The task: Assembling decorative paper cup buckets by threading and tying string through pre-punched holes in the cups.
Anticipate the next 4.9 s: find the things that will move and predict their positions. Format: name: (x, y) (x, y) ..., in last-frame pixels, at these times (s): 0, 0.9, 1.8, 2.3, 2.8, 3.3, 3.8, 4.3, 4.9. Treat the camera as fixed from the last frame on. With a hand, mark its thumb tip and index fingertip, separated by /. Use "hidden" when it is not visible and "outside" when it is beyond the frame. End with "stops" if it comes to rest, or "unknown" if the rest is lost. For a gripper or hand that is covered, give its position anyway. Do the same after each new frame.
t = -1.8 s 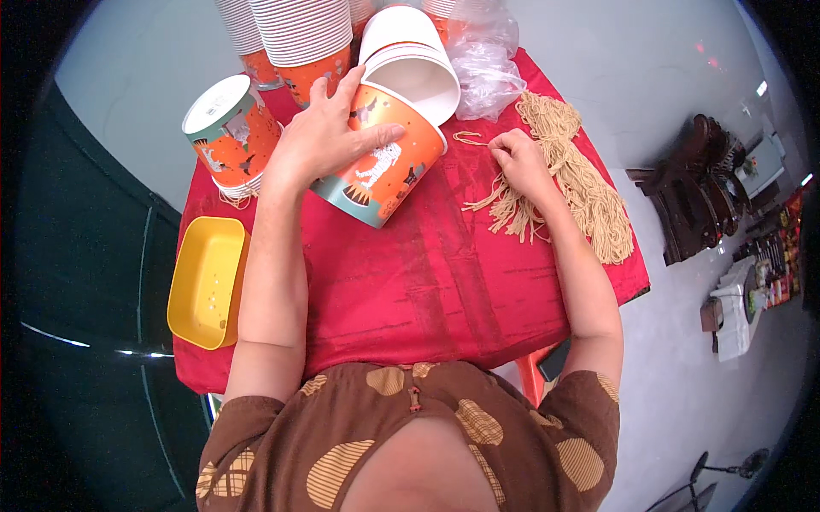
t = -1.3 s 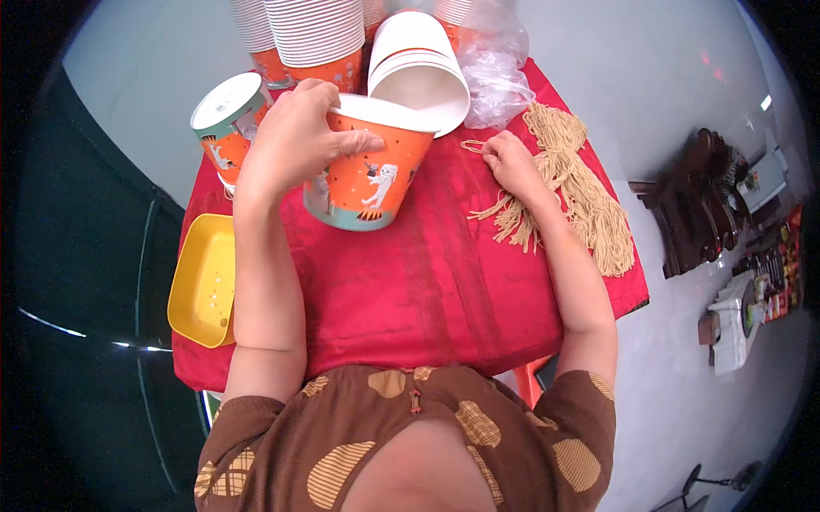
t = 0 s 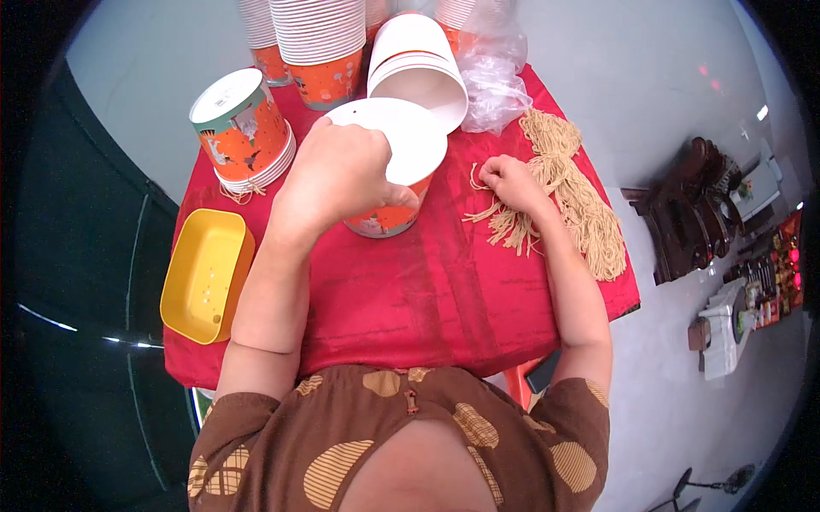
orange printed paper bucket: (382, 164) (382, 163) (351, 165) stops
piece of tan string: (475, 182) (468, 169) (433, 165) (423, 185) (423, 200) (411, 195) (408, 193) (406, 189) (403, 182)
left hand: (408, 200)/(359, 177) (376, 203)/(365, 196) (398, 189)/(408, 149) (404, 184)/(397, 188) (393, 130)/(382, 149) (372, 142)/(373, 146) (371, 145)/(371, 150) (369, 167)/(389, 156) (379, 182)/(381, 182)
right hand: (484, 175)/(485, 175) (476, 156)/(481, 156) (451, 169)/(447, 177) (423, 192)/(426, 188) (427, 209)/(432, 217) (414, 203)/(425, 212) (412, 200)/(422, 208) (411, 193)/(418, 202) (401, 186)/(407, 193)

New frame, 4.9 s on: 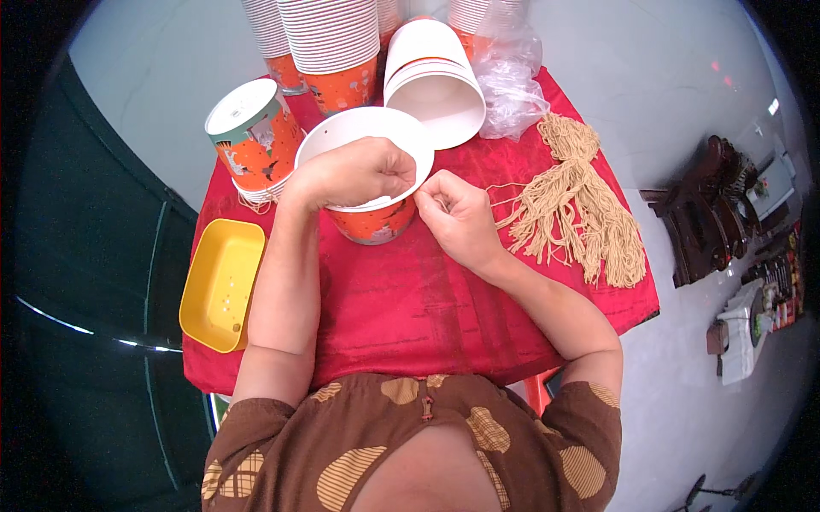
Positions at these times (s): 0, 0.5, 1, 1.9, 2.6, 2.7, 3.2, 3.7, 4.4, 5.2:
orange printed paper bucket: (366, 173) (372, 164) (385, 154) (390, 169) (411, 151) (412, 152) (413, 149) (413, 154) (402, 157) (402, 157)
piece of tan string: (422, 193) (431, 197) (437, 194) (434, 202) (444, 199) (445, 198) (446, 197) (442, 204) (415, 248) (413, 298)
left hand: (397, 192)/(399, 192) (412, 202)/(412, 203) (414, 199)/(410, 200) (418, 206)/(420, 202) (431, 196)/(426, 197) (437, 194)/(430, 198) (435, 196)/(428, 203) (440, 211)/(436, 207) (435, 206)/(433, 205) (431, 205)/(432, 203)
right hand: (420, 195)/(426, 202) (430, 189)/(429, 219) (432, 196)/(436, 214) (443, 216)/(448, 212) (449, 205)/(450, 198) (450, 205)/(451, 196) (454, 200)/(454, 198) (449, 203)/(449, 201) (408, 275)/(423, 270) (452, 196)/(447, 185)

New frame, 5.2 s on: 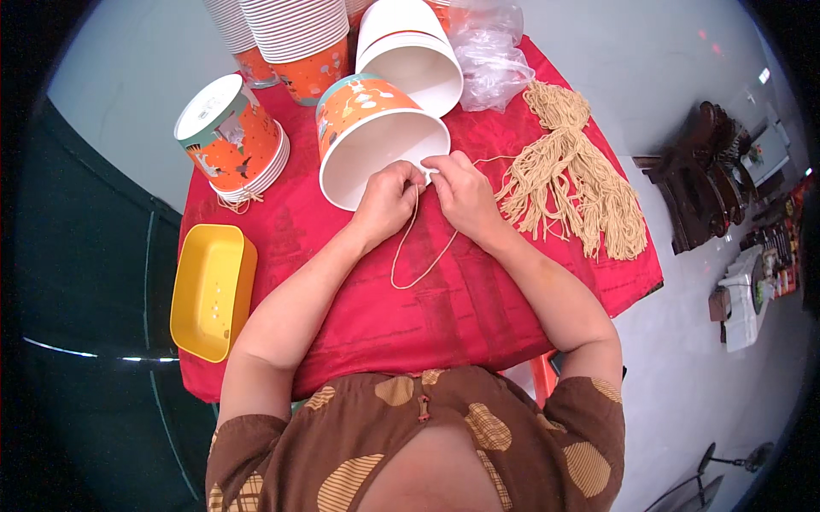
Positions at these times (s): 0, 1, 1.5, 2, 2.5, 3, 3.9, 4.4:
left hand: (416, 186)/(417, 184) (419, 179)/(412, 181) (415, 185)/(413, 184) (417, 183)/(417, 181) (413, 182)/(416, 173) (419, 180)/(410, 175) (413, 181)/(411, 180) (405, 171)/(400, 174)
right hand: (437, 175)/(432, 164) (433, 178)/(438, 180) (430, 180)/(431, 180) (431, 174)/(428, 168) (433, 174)/(428, 164) (429, 176)/(421, 174) (429, 190)/(431, 184) (432, 199)/(434, 194)

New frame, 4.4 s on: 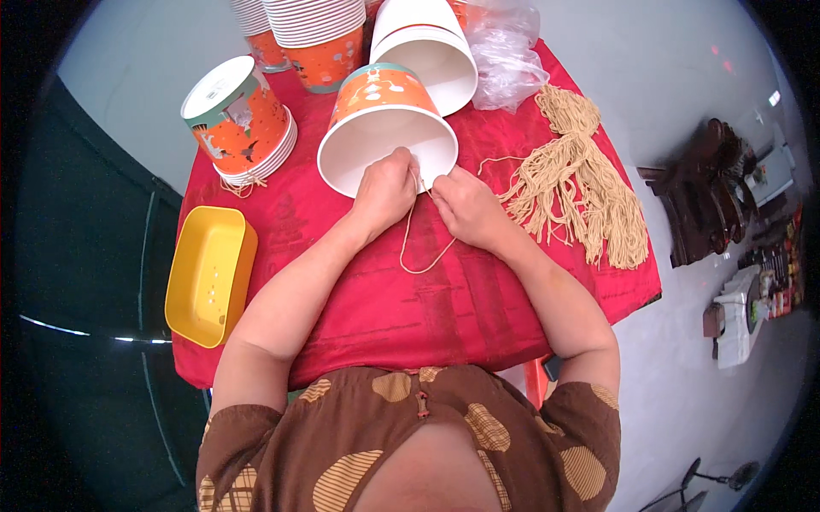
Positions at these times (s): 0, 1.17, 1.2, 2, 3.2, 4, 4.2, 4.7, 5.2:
left hand: (412, 166)/(407, 168) (423, 176)/(419, 181) (424, 175)/(419, 180) (423, 191)/(422, 186) (419, 172)/(417, 178) (423, 175)/(424, 180) (424, 174)/(424, 179) (425, 168)/(427, 178) (416, 182)/(415, 179)
right hand: (437, 195)/(440, 190) (438, 189)/(436, 183) (438, 189)/(434, 183) (439, 188)/(440, 186) (452, 193)/(459, 188) (438, 181)/(440, 176) stops

